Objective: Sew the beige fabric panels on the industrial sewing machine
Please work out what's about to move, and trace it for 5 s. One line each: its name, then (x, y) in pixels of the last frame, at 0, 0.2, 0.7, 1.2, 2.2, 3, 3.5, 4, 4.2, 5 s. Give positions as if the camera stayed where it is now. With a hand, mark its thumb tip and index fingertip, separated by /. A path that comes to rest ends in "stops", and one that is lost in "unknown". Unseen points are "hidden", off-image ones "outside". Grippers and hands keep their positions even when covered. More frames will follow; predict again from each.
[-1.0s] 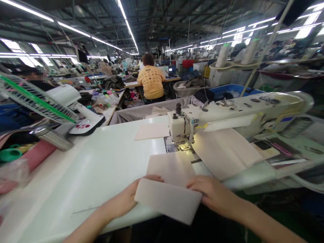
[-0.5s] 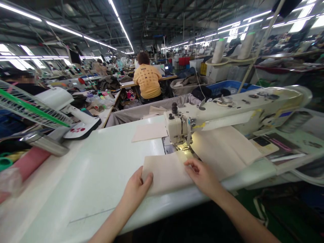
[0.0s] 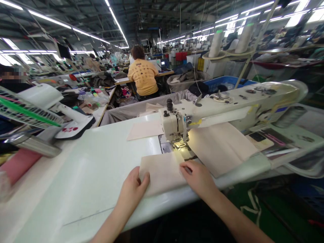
beige fabric panel: (163, 173) (163, 173) (166, 171) (158, 166) (154, 161) (149, 143) (147, 142) (148, 138) (151, 156) (161, 168)
left hand: (148, 173)/(146, 176) (148, 173)/(146, 178) (157, 169)/(162, 153) (172, 168)/(174, 154) (172, 183)/(183, 175) (166, 152)/(172, 147) (165, 150)/(165, 139) (143, 144)/(149, 137) (132, 148)/(125, 132) (152, 179)/(156, 165)
right hand: (183, 167)/(180, 170) (183, 168)/(180, 170) (181, 169)/(177, 172) (176, 165)/(171, 160) (183, 177)/(178, 172) (176, 161)/(174, 155) (177, 164)/(174, 157) (178, 164)/(175, 159) (179, 162)/(176, 158) (179, 173)/(173, 165)

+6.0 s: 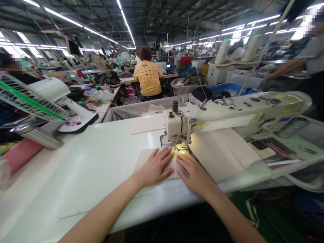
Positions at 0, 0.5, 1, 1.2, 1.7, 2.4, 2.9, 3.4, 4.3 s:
beige fabric panel: (157, 165) (156, 162) (154, 146) (152, 142) (149, 142) (148, 159) (149, 162) (152, 139) (156, 108)
left hand: (172, 170)/(175, 154) (173, 186)/(183, 176) (168, 159)/(175, 155) (167, 154)/(174, 149) (167, 152)/(170, 142) (165, 174)/(167, 161) (163, 168)/(166, 163) unknown
right hand: (179, 169)/(173, 160) (185, 180)/(178, 171) (176, 159)/(173, 156) (176, 161)/(174, 156) (178, 165)/(175, 158) (182, 167)/(179, 161) (182, 172)/(180, 163) (182, 170)/(179, 163) (204, 161)/(209, 163)

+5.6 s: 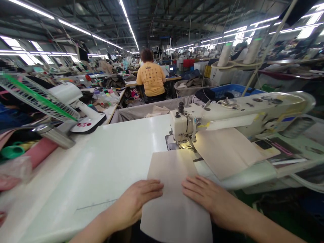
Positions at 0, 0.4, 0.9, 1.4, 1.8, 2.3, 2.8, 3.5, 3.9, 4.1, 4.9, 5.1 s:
beige fabric panel: (175, 192) (171, 167) (169, 168) (168, 168) (164, 165) (164, 163) (162, 163) (160, 144) (158, 140) (158, 141) (153, 142) (162, 158)
left hand: (153, 203)/(165, 194) (156, 166)/(152, 171) (153, 167)/(149, 173) (155, 165)/(157, 156) (178, 167)/(179, 154) (177, 165)/(179, 152) (178, 178)/(187, 169) (173, 156)/(180, 152) (172, 151)/(178, 146) (172, 151)/(178, 145) (140, 139)/(135, 125) (151, 156)/(157, 146)
right hand: (205, 204)/(182, 193) (187, 163)/(190, 151) (186, 164)/(183, 164) (185, 164)/(183, 166) (184, 162)/(178, 158) (183, 160)/(177, 157) (188, 172)/(183, 165) (182, 156)/(179, 153) (182, 158)/(179, 153) (183, 158)/(179, 153) (185, 162)/(181, 159) (188, 160)/(183, 157)

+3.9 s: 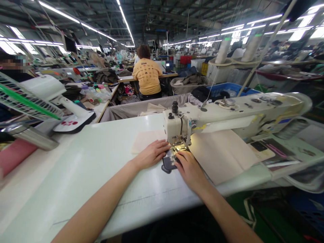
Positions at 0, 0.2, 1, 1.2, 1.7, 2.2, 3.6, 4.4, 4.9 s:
beige fabric panel: (151, 143) (150, 143) (144, 146) (154, 164) (158, 171) (157, 171) (155, 156) (148, 144) (146, 144)
left hand: (166, 154)/(173, 148) (166, 154)/(172, 148) (130, 142)/(125, 126) (143, 160)/(150, 148) (153, 176)/(157, 160) (174, 176)/(176, 160) (169, 175)/(178, 167) (166, 155)/(173, 149) (165, 156)/(172, 150)
right hand: (177, 162)/(173, 156) (177, 162)/(174, 156) (179, 166)/(176, 163) (183, 165)/(178, 161) (166, 187)/(162, 171) (178, 175)/(173, 162) (179, 171)/(175, 162) (194, 157)/(194, 152) (195, 158)/(196, 151)

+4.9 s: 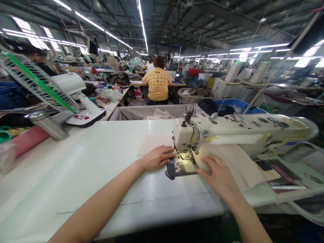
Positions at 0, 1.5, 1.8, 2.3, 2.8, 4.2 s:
beige fabric panel: (156, 146) (159, 139) stops
beige fabric panel: (231, 166) (232, 167) (230, 166) (182, 208) (171, 183) (168, 182)
left hand: (171, 161)/(178, 156) (161, 158)/(162, 157) (174, 173)/(182, 162) (159, 221)/(176, 211) (152, 179)/(153, 183) (146, 175)/(145, 174)
right hand: (200, 167)/(201, 160) (208, 161)/(209, 169) (208, 164)/(211, 174) (197, 210)/(182, 204) (185, 189)/(183, 177) (183, 178)/(178, 177)

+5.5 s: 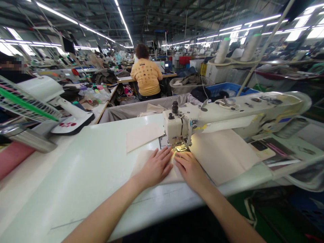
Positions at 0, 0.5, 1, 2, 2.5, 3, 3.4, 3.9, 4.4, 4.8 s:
beige fabric panel: (156, 167) (154, 166) (151, 148) (146, 149) (140, 142) (158, 170) (158, 171) (157, 168) (155, 166) (154, 166)
left hand: (172, 164)/(175, 152) (175, 188)/(183, 179) (170, 164)/(176, 159) (160, 160)/(161, 150) (127, 139)/(119, 124) (151, 176)/(155, 163) (157, 178)/(159, 167) (171, 176)/(175, 159) (171, 174)/(174, 157) (171, 190)/(183, 179)
right hand: (177, 162)/(171, 159) (185, 183)/(178, 176) (178, 161)/(173, 160) (181, 169)/(177, 164) (181, 169)/(177, 164) (173, 182)/(165, 173) (177, 176)/(171, 167) (179, 175)/(173, 163) (177, 173)/(172, 162) (184, 186)/(178, 176)

